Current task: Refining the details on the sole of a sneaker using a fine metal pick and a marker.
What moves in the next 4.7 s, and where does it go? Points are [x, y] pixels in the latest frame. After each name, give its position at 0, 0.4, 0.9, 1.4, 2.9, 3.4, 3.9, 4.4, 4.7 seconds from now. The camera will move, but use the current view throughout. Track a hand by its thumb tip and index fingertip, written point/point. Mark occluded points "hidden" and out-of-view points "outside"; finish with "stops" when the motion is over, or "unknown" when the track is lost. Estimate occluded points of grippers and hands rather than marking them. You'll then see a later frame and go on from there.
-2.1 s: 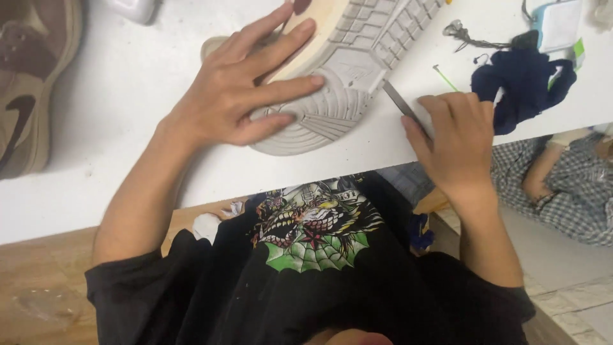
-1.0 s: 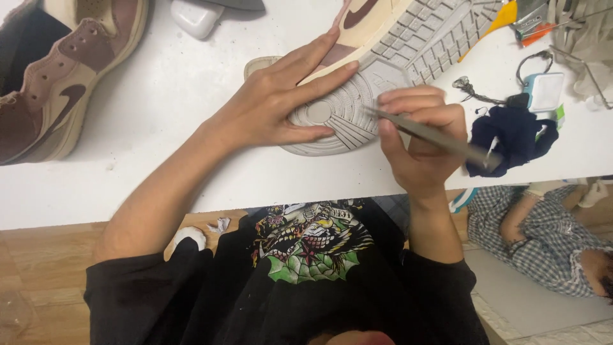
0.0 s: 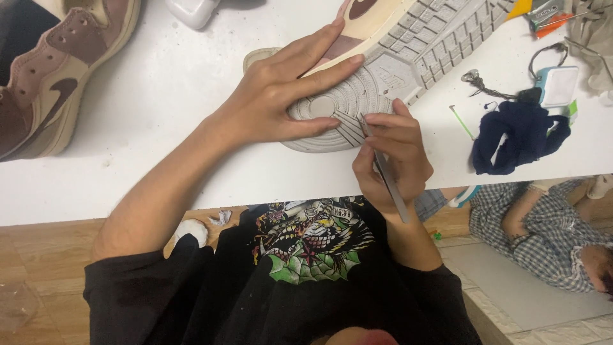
metal tweezers: [384, 169] [391, 153] [386, 140] [429, 163] [380, 144] hidden hidden hidden hidden
thin green swab pick: [463, 124] [463, 124] [463, 124] [463, 124] [385, 121] [375, 135] [378, 125] [382, 137] [401, 145]
right hand: [365, 144]/[370, 142] [371, 122]/[373, 124] [361, 110]/[369, 111] [427, 132]/[423, 136] [392, 120]/[393, 120] [368, 129]/[367, 127] [359, 114]/[370, 128] [364, 107]/[383, 143] [391, 108]/[387, 143]

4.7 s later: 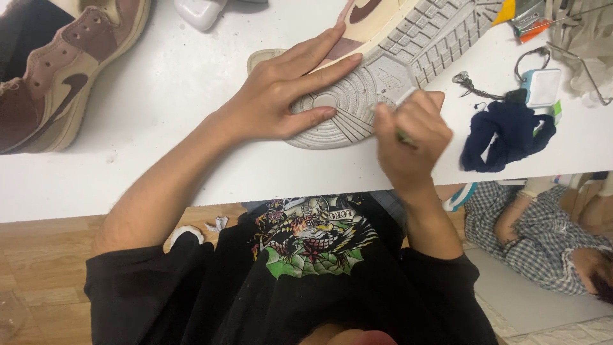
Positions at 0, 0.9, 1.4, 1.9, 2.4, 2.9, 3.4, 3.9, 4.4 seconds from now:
cream and mauve high-top sneaker: [380, 55] [380, 56] [391, 44] [390, 47] [379, 54] [386, 44] [384, 55] stops
thin green swab pick: [402, 137] [377, 133] hidden hidden hidden [369, 112] [382, 115] [394, 117] [368, 136]
right hand: [392, 102]/[389, 137] [360, 106]/[372, 131] [371, 112]/[358, 122] [372, 95]/[363, 107] [356, 81]/[361, 87] [349, 72]/[352, 77] [367, 105]/[360, 118] [360, 100]/[363, 104] [352, 109]/[356, 113]

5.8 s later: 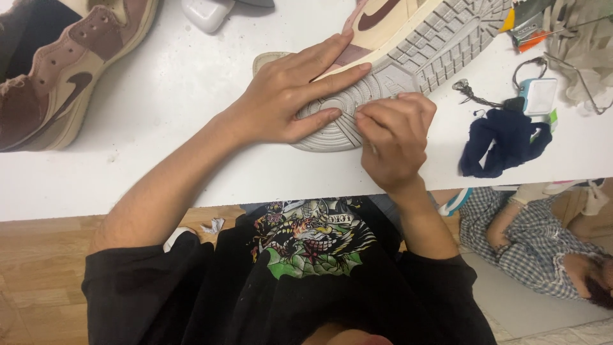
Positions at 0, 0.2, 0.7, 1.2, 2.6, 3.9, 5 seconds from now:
thin green swab pick: hidden hidden hidden [418, 143] [398, 128] [376, 137] [358, 142]
right hand: [362, 115]/[356, 118] [353, 119]/[353, 122] [360, 127]/[352, 131] [362, 118]/[362, 119] [371, 121]/[373, 124] [353, 116]/[360, 131] [347, 119]/[352, 130]

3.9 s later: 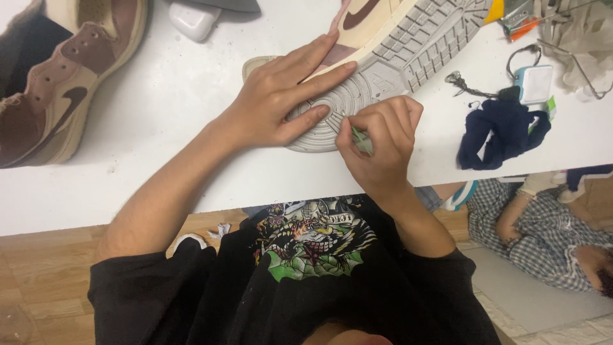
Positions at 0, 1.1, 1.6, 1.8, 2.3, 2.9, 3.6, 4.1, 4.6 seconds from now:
metal tweezers: hidden hidden [385, 140] [385, 140] [408, 144] [476, 158] [400, 160] [416, 167] [414, 161]
thin green swab pick: [357, 133] [343, 140] [406, 153] [433, 134] [439, 120] stops
right hand: [346, 114]/[353, 129] [340, 117]/[346, 128] [399, 133]/[400, 138] [420, 126]/[435, 121] [420, 156]/[428, 154] [465, 156]/[461, 155] [378, 139]/[382, 133] [390, 148]/[393, 138] [385, 145]/[389, 136]

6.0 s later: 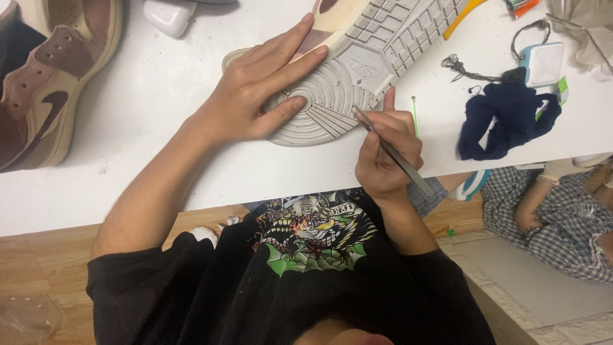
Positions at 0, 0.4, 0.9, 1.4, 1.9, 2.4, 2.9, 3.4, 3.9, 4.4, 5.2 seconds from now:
metal tweezers: [393, 152] [392, 153] [401, 157] [404, 159] [395, 158] [414, 149] [405, 147] [419, 138] [410, 142] [412, 138] [420, 136]
right hand: [371, 134]/[372, 122] [372, 135]/[377, 123] [378, 135]/[376, 130] [381, 136]/[384, 130] [377, 136]/[370, 130] [388, 127]/[376, 131] [379, 125]/[376, 133] [395, 123]/[390, 129] [384, 123]/[381, 127] [388, 123]/[384, 125] [396, 121]/[388, 124]

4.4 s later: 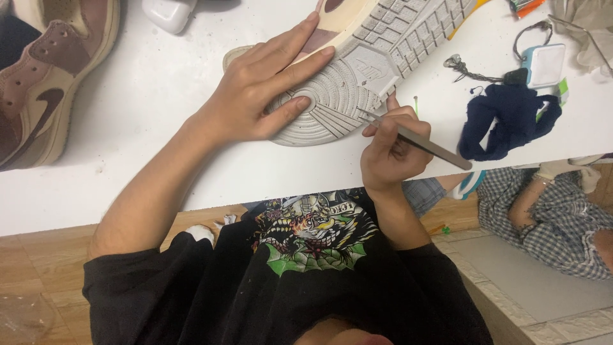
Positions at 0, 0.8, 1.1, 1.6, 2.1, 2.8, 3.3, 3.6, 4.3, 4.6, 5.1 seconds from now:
cream and mauve high-top sneaker: [357, 52] [357, 51] [357, 50] [358, 51] [358, 50] [358, 51] [358, 50] [361, 50] [391, 47] [404, 60] [400, 75]
metal tweezers: [416, 139] [424, 137] [421, 136] [422, 137] [419, 137] [417, 138] [419, 134] [445, 126] [488, 152] [466, 184] [570, 161]
left hand: [309, 96]/[328, 56] [310, 97]/[329, 55] [310, 97]/[329, 56] [312, 98]/[329, 56] [311, 98]/[329, 57] [311, 97]/[329, 56] [311, 98]/[329, 57] [313, 99]/[332, 59] [363, 122]/[396, 111] [407, 169]/[400, 155] [445, 190]/[448, 182]
right hand: [392, 123]/[387, 125] [399, 121]/[391, 125] [398, 120]/[390, 125] [397, 121]/[391, 122] [396, 121]/[390, 125] [393, 118]/[387, 123] [400, 118]/[391, 124] [430, 108]/[411, 121] [459, 141]/[446, 154] [446, 176]/[432, 176] [554, 137]/[531, 139]

